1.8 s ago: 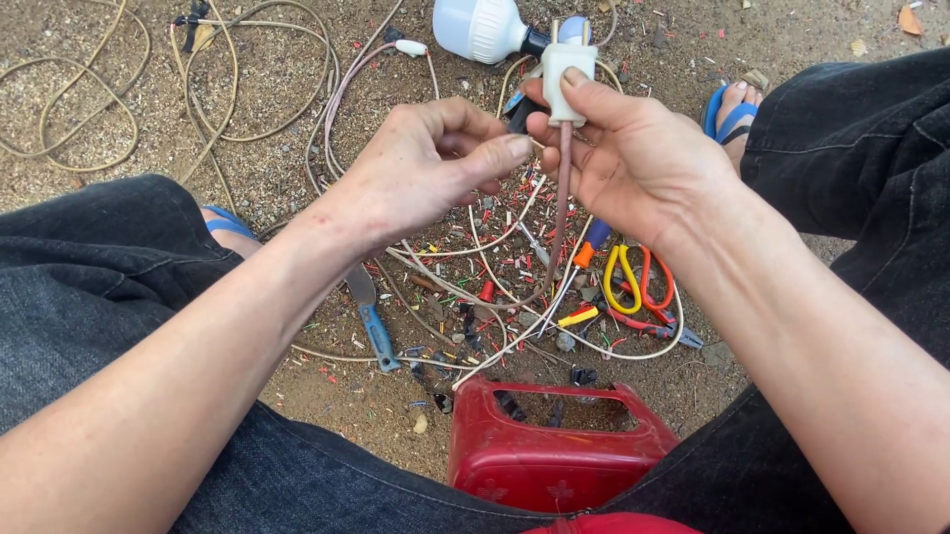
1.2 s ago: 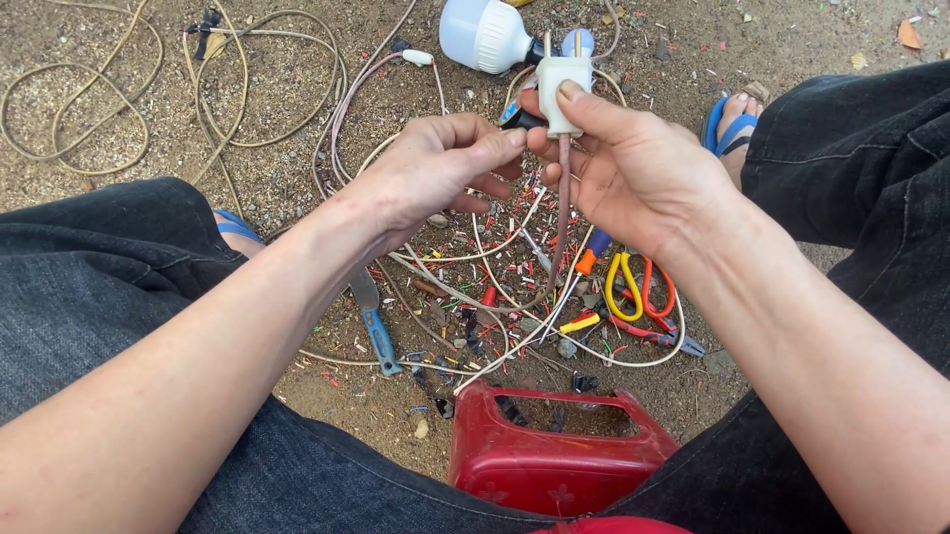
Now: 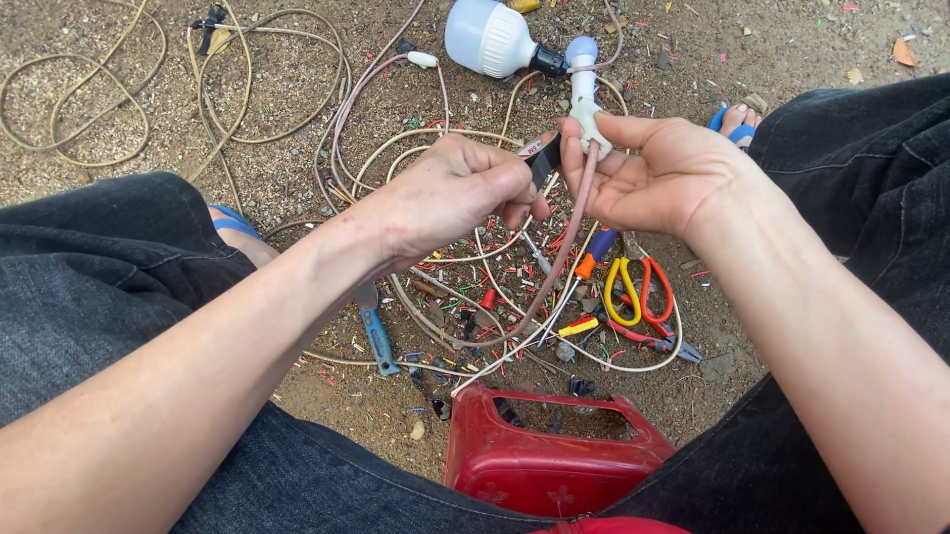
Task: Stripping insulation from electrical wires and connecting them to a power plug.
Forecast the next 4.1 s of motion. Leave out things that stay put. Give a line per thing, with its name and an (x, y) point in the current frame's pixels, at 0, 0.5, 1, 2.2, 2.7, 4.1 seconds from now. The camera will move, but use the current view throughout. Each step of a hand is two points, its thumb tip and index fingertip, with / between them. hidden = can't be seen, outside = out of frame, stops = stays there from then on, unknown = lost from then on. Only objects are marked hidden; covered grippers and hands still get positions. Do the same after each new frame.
white two-pin power plug with pinkish cord: (589, 128) (599, 109) (606, 113) (589, 147) (502, 200) (522, 175)
roll of black electrical tape: (542, 154) (539, 135) (546, 139) (505, 218) (478, 253) (492, 252)
left hand: (528, 184)/(527, 223) (482, 200)/(487, 221) (501, 192)/(500, 228) (466, 187)/(467, 203) (477, 232)/(471, 251) (432, 152)/(442, 144)
right hand: (605, 112)/(582, 130) (614, 100)/(584, 99) (620, 106)/(593, 105) (598, 143)/(579, 150) (517, 198)/(484, 210) (534, 185)/(503, 182)

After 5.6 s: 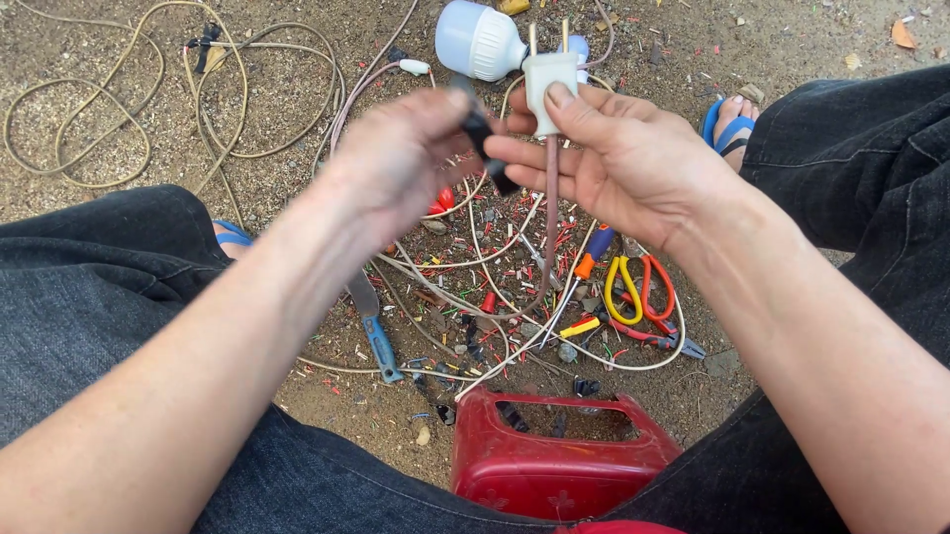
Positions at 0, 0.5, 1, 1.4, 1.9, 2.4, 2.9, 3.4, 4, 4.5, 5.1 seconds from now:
white two-pin power plug with pinkish cord: (551, 89) (504, 127) (493, 153) (495, 157) (511, 141) (521, 118) (512, 134) (487, 154) stops
roll of black electrical tape: (500, 174) (475, 166) (468, 189) (464, 189) (470, 194) (470, 212) (454, 202) (453, 200) (459, 207) stops
left hand: (457, 98)/(473, 101) (459, 120)/(455, 86) (456, 132)/(451, 73) (457, 149)/(456, 79) (476, 139)/(463, 73) (474, 121)/(495, 109) (477, 146)/(486, 137) (464, 130)/(479, 116) (465, 148)/(474, 140) (461, 155)/(481, 134) (461, 157)/(487, 135)
right hand: (556, 97)/(522, 100) (521, 138)/(482, 117) (519, 163)/(484, 123) (519, 162)/(490, 147) (549, 141)/(515, 133) (556, 125)/(525, 108) (540, 132)/(494, 109) (512, 166)/(476, 71) (514, 159)/(475, 103) (512, 160)/(473, 104) (510, 160)/(467, 108)

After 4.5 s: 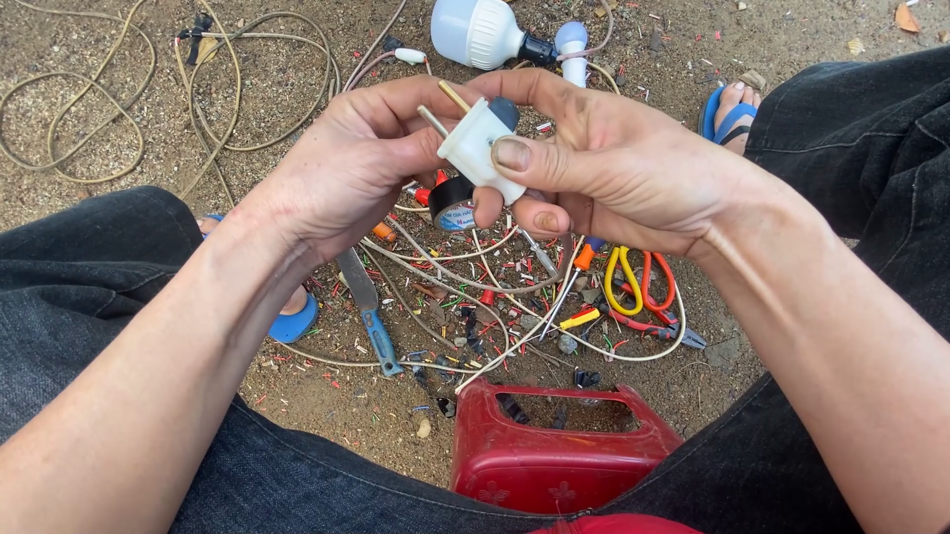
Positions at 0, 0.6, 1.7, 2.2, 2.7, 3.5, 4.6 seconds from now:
white two-pin power plug with pinkish cord: (484, 148) (482, 151) (484, 132) (483, 119) (484, 114) (505, 109) (518, 134)
roll of black electrical tape: (454, 205) (454, 208) (439, 206) (440, 199) (440, 197) (438, 199) (470, 166)
left hand: (454, 148)/(474, 125) (454, 150)/(480, 127) (458, 141)/(472, 130) (454, 133)/(463, 127) (459, 128)/(472, 123) (464, 174)/(474, 165) (488, 143)/(462, 174)
right hand: (505, 153)/(465, 94) (503, 155)/(459, 99) (513, 130)/(496, 105) (509, 119)/(515, 86) (512, 110)/(509, 82) (531, 107)/(527, 82) (533, 132)/(543, 110)

